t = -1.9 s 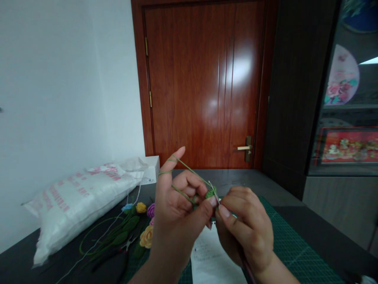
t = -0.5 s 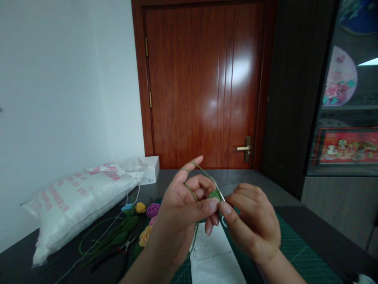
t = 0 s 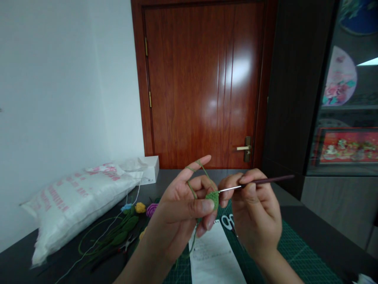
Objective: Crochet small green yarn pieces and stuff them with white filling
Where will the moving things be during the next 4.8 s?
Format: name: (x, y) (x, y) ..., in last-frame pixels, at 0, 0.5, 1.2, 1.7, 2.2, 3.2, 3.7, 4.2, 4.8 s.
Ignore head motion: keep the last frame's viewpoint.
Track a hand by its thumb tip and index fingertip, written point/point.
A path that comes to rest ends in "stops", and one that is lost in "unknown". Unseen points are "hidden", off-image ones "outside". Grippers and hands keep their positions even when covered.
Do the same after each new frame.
small green crochet piece with yarn: (213, 200) (215, 193) (220, 195) (219, 194) (217, 193) (215, 189) stops
crochet hook with dark brown handle: (256, 182) (253, 184) (247, 178) (262, 175) (286, 190) (267, 245) (232, 211) (226, 203) (234, 207)
left hand: (217, 201)/(210, 160) (227, 196)/(201, 154) (224, 193)/(213, 162) (224, 194)/(209, 161) (225, 195)/(207, 160) (224, 190)/(197, 156) (225, 192)/(200, 157) (219, 189)/(188, 152) (222, 191)/(185, 147)
right hand: (246, 185)/(245, 187) (230, 184)/(230, 186) (236, 182)/(234, 182) (249, 178)/(247, 181) (250, 193)/(249, 194) (233, 210)/(228, 210) (237, 214)/(229, 213) (230, 208)/(225, 209) (241, 212)/(235, 225)

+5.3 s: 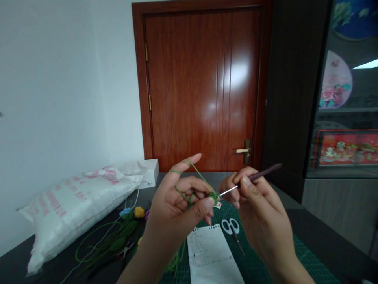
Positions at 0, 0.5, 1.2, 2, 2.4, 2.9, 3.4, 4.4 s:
small green crochet piece with yarn: (213, 198) (218, 200) (215, 197) (212, 201) (210, 206) (212, 206) (213, 204) (218, 201)
crochet hook with dark brown handle: (250, 179) (244, 180) (236, 182) (239, 181) (247, 181) (279, 207) (271, 191) (262, 183)
left hand: (219, 197)/(199, 156) (221, 197)/(204, 162) (220, 200)/(212, 169) (229, 209)/(212, 175) (226, 213)/(213, 179) (230, 217)/(210, 175) (225, 213)/(211, 176) (218, 196)/(211, 174)

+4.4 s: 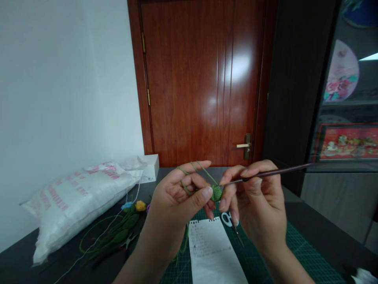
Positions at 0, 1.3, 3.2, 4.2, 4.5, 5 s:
crochet hook with dark brown handle: (263, 174) (269, 177) hidden (269, 213) (260, 196) (259, 181)
left hand: (216, 188)/(210, 166) (217, 190)/(212, 167) (217, 193)/(209, 168) (213, 197)/(206, 168) stops

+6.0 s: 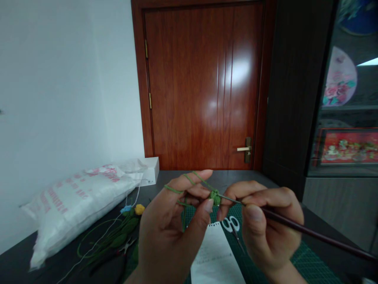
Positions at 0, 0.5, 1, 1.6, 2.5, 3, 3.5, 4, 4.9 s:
small green crochet piece with yarn: (216, 197) (216, 197) (217, 198) (218, 199) (218, 200) (219, 198) (218, 197) (221, 199) (226, 205)
crochet hook with dark brown handle: (281, 219) (271, 233) (242, 186) (236, 184) (256, 181) (285, 209) (279, 232) (278, 203) (267, 242)
left hand: (211, 200)/(209, 178) (212, 202)/(206, 173) (213, 203)/(208, 175) (212, 206)/(210, 178) (212, 207)/(217, 180) (209, 202)/(220, 180) (216, 201)/(211, 173) (222, 201)/(210, 171) (230, 207)/(215, 170)
right hand: (248, 206)/(251, 208) (243, 220)/(247, 213) (245, 180)/(237, 192) (240, 177)/(234, 188) (255, 183)/(248, 191) (252, 209)/(250, 207) (245, 220)/(240, 218) (252, 199)/(254, 202) (241, 217)/(241, 220)

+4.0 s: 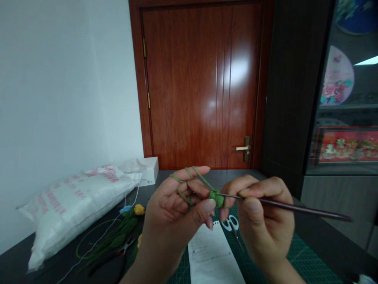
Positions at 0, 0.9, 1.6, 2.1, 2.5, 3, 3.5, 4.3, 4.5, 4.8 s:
small green crochet piece with yarn: (217, 200) (222, 205) (219, 200) (215, 198) (214, 201) (210, 207) (215, 199) (210, 210) (212, 201) (217, 198)
crochet hook with dark brown handle: (273, 204) (262, 242) (264, 237) (282, 206) (271, 190) (242, 182) (263, 228) (248, 185) (239, 183) (248, 184)
left hand: (218, 202)/(207, 171) (226, 208)/(212, 170) (223, 199)/(197, 156) (219, 196)/(201, 160) (217, 198)/(204, 164) (210, 202)/(208, 170) (217, 199)/(207, 163) (211, 205)/(217, 175) (214, 200)/(208, 164) (221, 198)/(210, 169)
right hand: (247, 200)/(250, 202) (236, 217)/(236, 220) (243, 226)/(245, 211) (256, 196)/(250, 201) (254, 186)/(250, 196) (237, 176)/(234, 192) (222, 201)/(228, 207) (249, 179)/(243, 192) (238, 180)/(231, 191) (234, 182)/(230, 187)

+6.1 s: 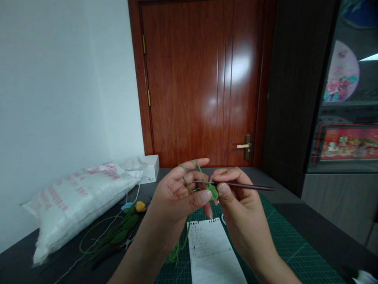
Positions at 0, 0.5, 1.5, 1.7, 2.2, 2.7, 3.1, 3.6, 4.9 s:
small green crochet piece with yarn: (213, 192) (215, 193) (216, 196) (215, 195) (214, 195) (214, 195) (212, 197) (213, 196) (205, 193)
crochet hook with dark brown handle: (234, 185) (243, 180) (242, 178) (243, 177) (239, 178) (244, 177) (249, 174) (267, 179) (270, 233)
left hand: (217, 195)/(209, 163) (220, 197)/(212, 166) (222, 204)/(215, 170) (222, 202)/(213, 170) (226, 208)/(210, 165) (224, 206)/(212, 168) (227, 211)/(212, 171) (228, 207)/(210, 170) (211, 194)/(199, 168)
right hand: (219, 184)/(219, 183) (232, 180)/(231, 181) (235, 176)/(233, 182) (235, 175)/(233, 181) (232, 175)/(229, 181) (235, 176)/(232, 182) (243, 174)/(238, 180) (248, 183)/(244, 185) (225, 213)/(228, 214)

